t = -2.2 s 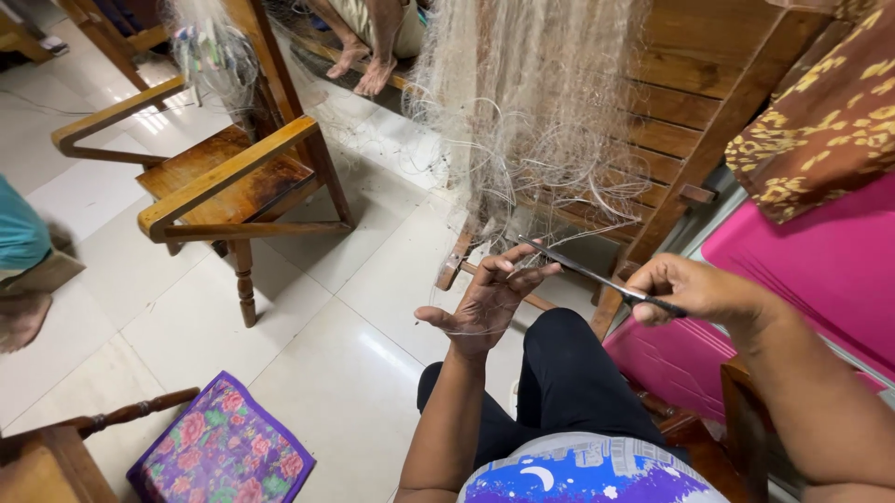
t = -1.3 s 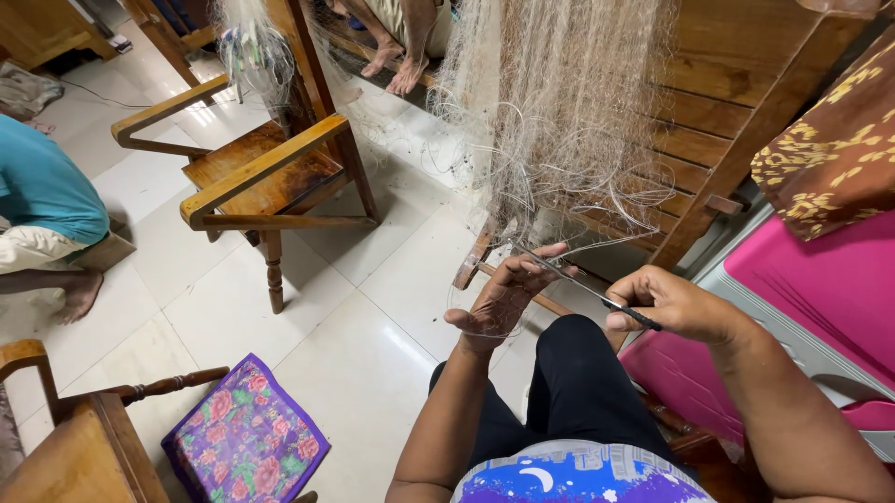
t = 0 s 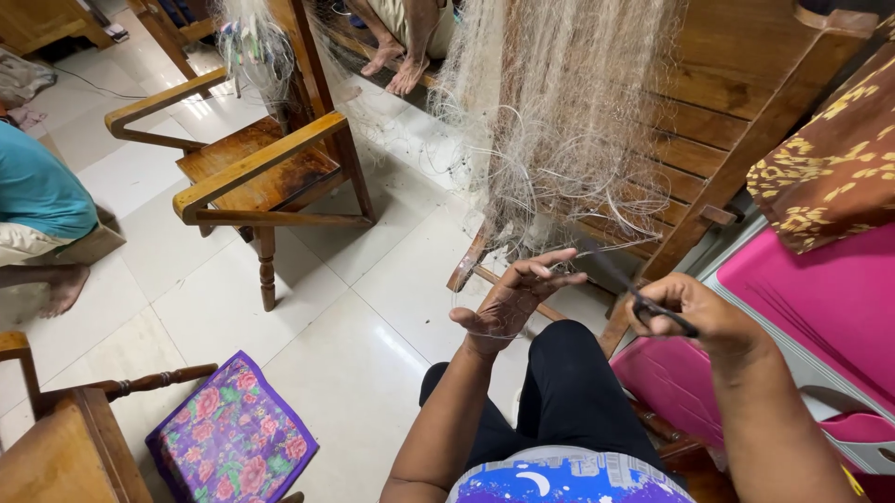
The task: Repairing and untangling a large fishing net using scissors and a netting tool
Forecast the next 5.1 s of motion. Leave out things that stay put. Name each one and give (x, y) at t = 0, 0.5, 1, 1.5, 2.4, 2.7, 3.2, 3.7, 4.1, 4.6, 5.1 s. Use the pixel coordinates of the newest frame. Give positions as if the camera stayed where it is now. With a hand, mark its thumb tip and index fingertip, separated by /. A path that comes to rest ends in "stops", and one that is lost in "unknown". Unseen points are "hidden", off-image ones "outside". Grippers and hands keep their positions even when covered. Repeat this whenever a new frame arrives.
black-handled scissors: (640, 295) (624, 186) (703, 180) (736, 149) (561, 136) (506, 140) (480, 184) (459, 182) (532, 176) (591, 184) (582, 199)
large translucent fishing net: (566, 119) (563, 119) (560, 102) (561, 99) (552, 72) (550, 58) (546, 60) (551, 74) (534, 64) (531, 81) (529, 78)
left hand: (453, 315)/(548, 279) (500, 334)/(588, 277) (584, 314)/(572, 216) (508, 232)/(531, 213) (276, 264)/(333, 166) (216, 282)/(231, 179) (145, 285)/(156, 209) (84, 324)/(201, 209) (91, 330)/(153, 216) (148, 310)/(208, 208) (183, 302)/(249, 209)
right hand: (658, 329)/(657, 336) (616, 210)/(604, 249) (685, 230)/(667, 257) (698, 204)/(689, 225) (542, 206)/(540, 224) (490, 213)/(491, 226) (479, 268)/(472, 270) (456, 257)/(442, 263) (519, 227)/(492, 236) (564, 247)/(538, 251) (557, 265)/(529, 259)

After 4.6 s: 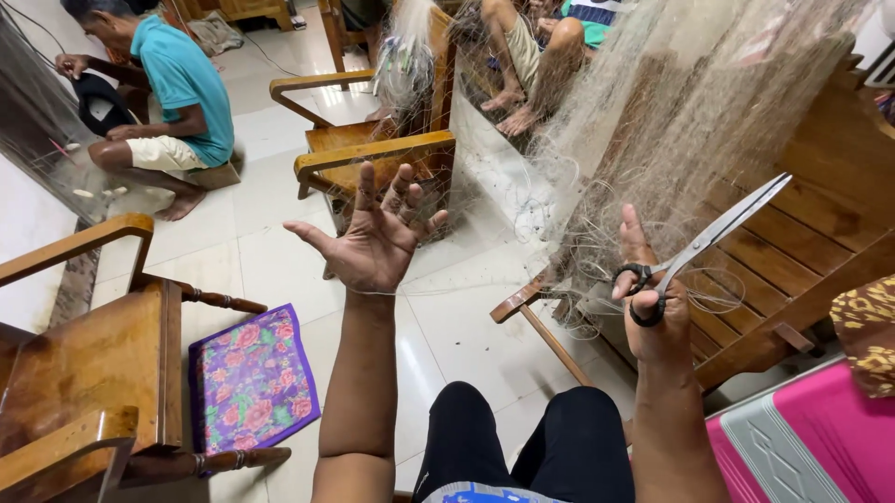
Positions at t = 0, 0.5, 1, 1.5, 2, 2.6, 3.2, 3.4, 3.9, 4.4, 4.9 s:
black-handled scissors: (691, 251) (680, 260) (689, 264) (707, 263) (704, 262) (674, 241) (672, 237) (670, 235) (647, 196) (509, 152) (536, 150)
large translucent fishing net: (664, 147) (662, 144) (672, 143) (689, 137) (681, 140) (692, 150) (700, 153) (690, 153) (668, 147) (646, 153) (664, 144)
left hand: (290, 226)/(367, 164) (312, 231)/(392, 177) (308, 231)/(383, 173) (303, 236)/(387, 170) (307, 287)/(343, 153) (437, 317)/(349, 168) (479, 319)/(382, 195) (456, 319)/(360, 186) (368, 320)/(322, 174) (315, 315)/(321, 173) (291, 305)/(313, 166)
right hand: (647, 297)/(616, 297) (637, 308)/(608, 299) (642, 314)/(611, 311) (662, 308)/(633, 310) (662, 306)/(632, 304) (643, 281)/(623, 288) (642, 275)/(620, 258) (640, 280)/(625, 291) (633, 246)/(583, 268) (497, 188)/(474, 215) (504, 214)/(492, 216)

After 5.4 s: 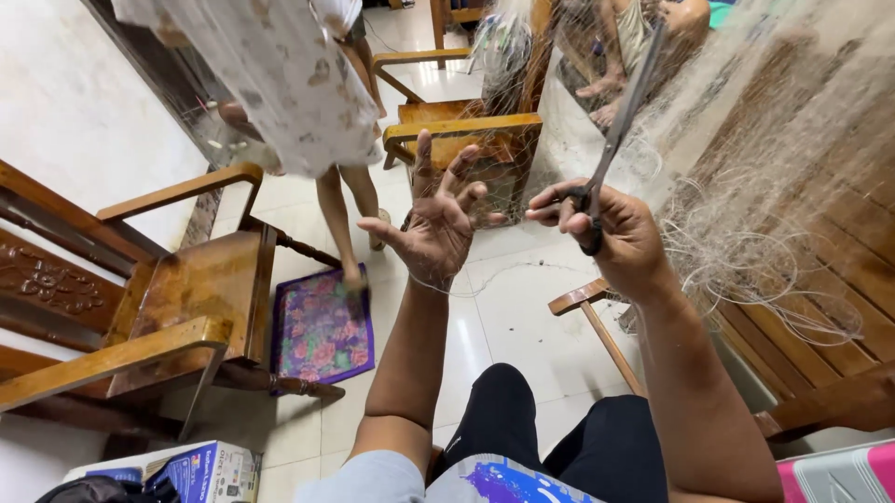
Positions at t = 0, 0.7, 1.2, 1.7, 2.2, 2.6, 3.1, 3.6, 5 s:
black-handled scissors: (604, 163) (654, 182) (555, 236) (695, 268) (714, 285) (717, 276) (739, 245) (717, 237) (634, 235)
large translucent fishing net: (741, 140) (743, 145) (737, 156) (675, 176) (676, 198) (706, 184) (751, 140) (766, 142) (759, 142)
left hand: (352, 230)/(423, 134) (383, 242)/(462, 159) (427, 260)/(508, 179) (439, 263)/(517, 190) (443, 267)/(533, 210) (430, 272)/(513, 205) (418, 261)/(525, 200) (410, 257)/(511, 182) (403, 249)/(551, 228)
right hand: (571, 216)/(557, 221) (577, 228)/(587, 222) (554, 255)/(576, 232) (599, 266)/(635, 259) (612, 282)/(651, 275) (618, 269)/(658, 261) (640, 242)/(687, 231) (638, 218)/(677, 219) (595, 246)/(626, 229)

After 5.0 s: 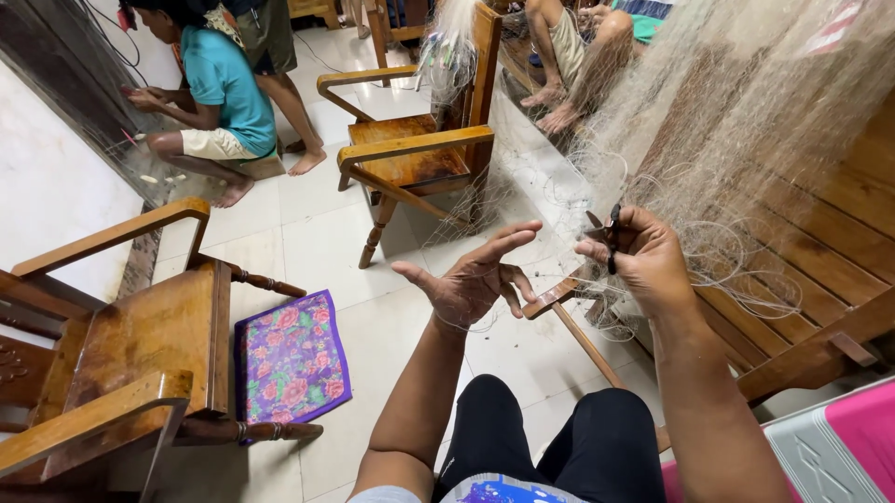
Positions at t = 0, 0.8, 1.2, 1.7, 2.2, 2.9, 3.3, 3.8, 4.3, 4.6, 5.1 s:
black-handled scissors: (608, 235) (593, 305) (586, 303) (581, 296) (582, 297) (580, 299) (568, 310) (566, 315) (573, 305) (571, 302) (568, 297)
large translucent fishing net: (713, 140) (704, 142) (719, 139) (721, 135) (721, 135) (718, 136) (719, 141) (727, 147) (726, 157) (723, 158) (718, 157)
left hand: (387, 272)/(533, 236) (467, 283)/(554, 221) (472, 289)/(563, 230) (476, 291)/(569, 235) (475, 295)/(569, 237) (456, 318)/(570, 230) (422, 282)/(573, 236) (452, 284)/(592, 235) (473, 287)/(599, 232) (473, 284)/(603, 237) (465, 286)/(602, 240)
right hand: (574, 248)/(600, 230) (600, 355)/(635, 353) (587, 347)/(628, 347) (581, 344)/(621, 345) (583, 341)/(622, 346) (572, 350)/(588, 359) (573, 363)/(579, 382) (565, 359)/(560, 392) (560, 339)/(552, 377) (556, 334)/(552, 372) (551, 328)/(552, 367)

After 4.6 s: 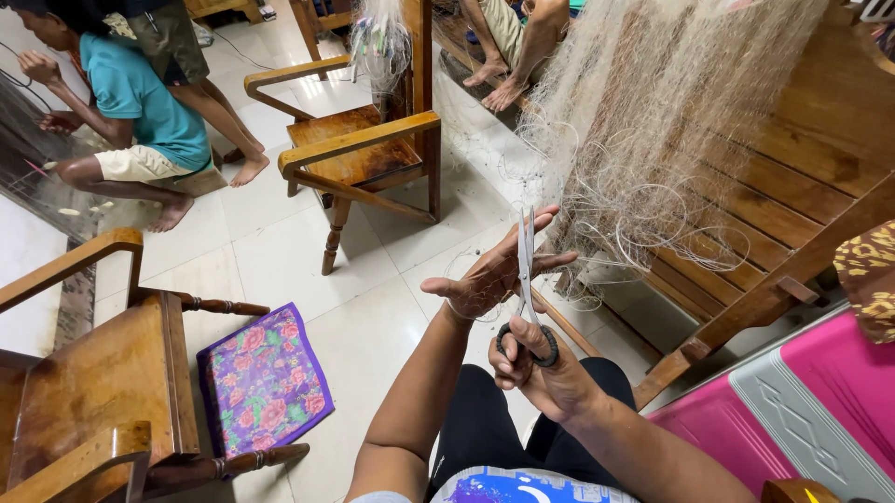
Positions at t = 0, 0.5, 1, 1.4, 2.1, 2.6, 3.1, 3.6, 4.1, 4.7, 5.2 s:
black-handled scissors: (526, 286) (523, 282) (578, 275) (594, 159) (615, 164) (630, 166) (608, 295) (664, 398) (623, 473) (626, 487) (626, 474)
large translucent fishing net: (650, 126) (646, 125) (646, 119) (652, 120) (654, 113) (646, 115) (649, 134) (608, 125) (657, 143) (667, 144) (661, 133)
left hand: (422, 286)/(548, 217) (415, 289)/(547, 222) (390, 283)/(526, 217) (431, 314)/(535, 212) (419, 300)/(531, 213) (410, 292)/(522, 212) (380, 268)/(509, 221) (377, 310)/(464, 264) (429, 282)/(517, 256) (435, 281)/(522, 255) (436, 279)/(517, 253)
right hand: (515, 322)/(516, 359) (509, 317)/(516, 355) (544, 316)/(546, 340) (518, 191)/(521, 189) (522, 186)/(528, 187) (536, 182)/(539, 187) (544, 328)/(555, 323) (665, 419)/(687, 424) outside/(651, 501) outside (656, 491)/(646, 494)

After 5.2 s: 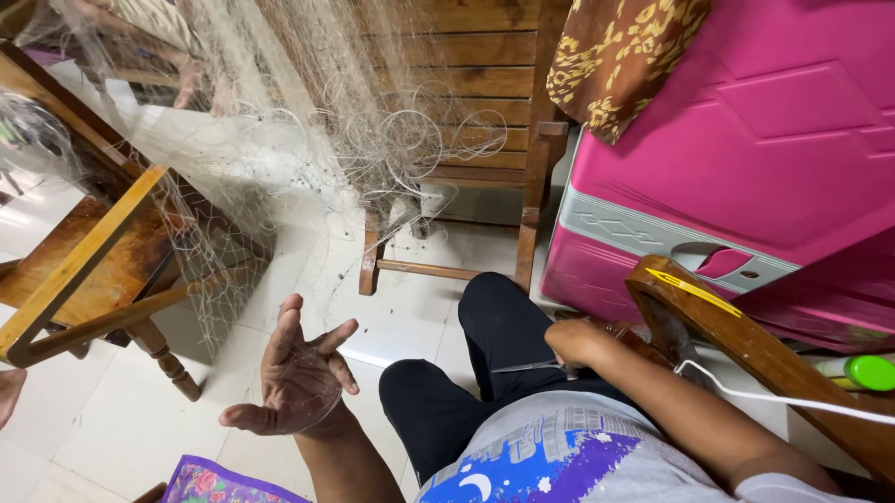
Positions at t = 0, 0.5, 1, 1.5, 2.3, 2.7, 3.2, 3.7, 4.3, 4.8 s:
black-handled scissors: (548, 365) (528, 310) (513, 323) (516, 330) stops
yellow netting needle: (694, 292) (694, 292) (694, 292) (691, 289) (428, 308) (259, 402) (269, 391) (344, 368) (391, 337) (344, 404)
large translucent fishing net: (329, 98) (321, 99) (323, 92) (325, 92) (302, 117) (287, 109) (300, 107) (308, 98) (320, 108) (293, 117)
left hand: (224, 418)/(291, 317) (220, 421)/(283, 319) (211, 431)/(273, 324) (190, 437)/(265, 322) (147, 476)/(209, 369) (113, 474)/(174, 372) (75, 469)/(111, 385) (153, 348)/(163, 304) (187, 358)/(232, 278) (138, 426)/(224, 303)
right hand: (574, 357)/(570, 366) (537, 340)/(539, 333) (516, 340)/(526, 334) (671, 289)/(676, 270) (461, 274)/(454, 286) (284, 324)/(259, 328) (300, 326)/(259, 332) (377, 306)/(331, 309) (433, 269)/(402, 263) (396, 301)/(372, 299)

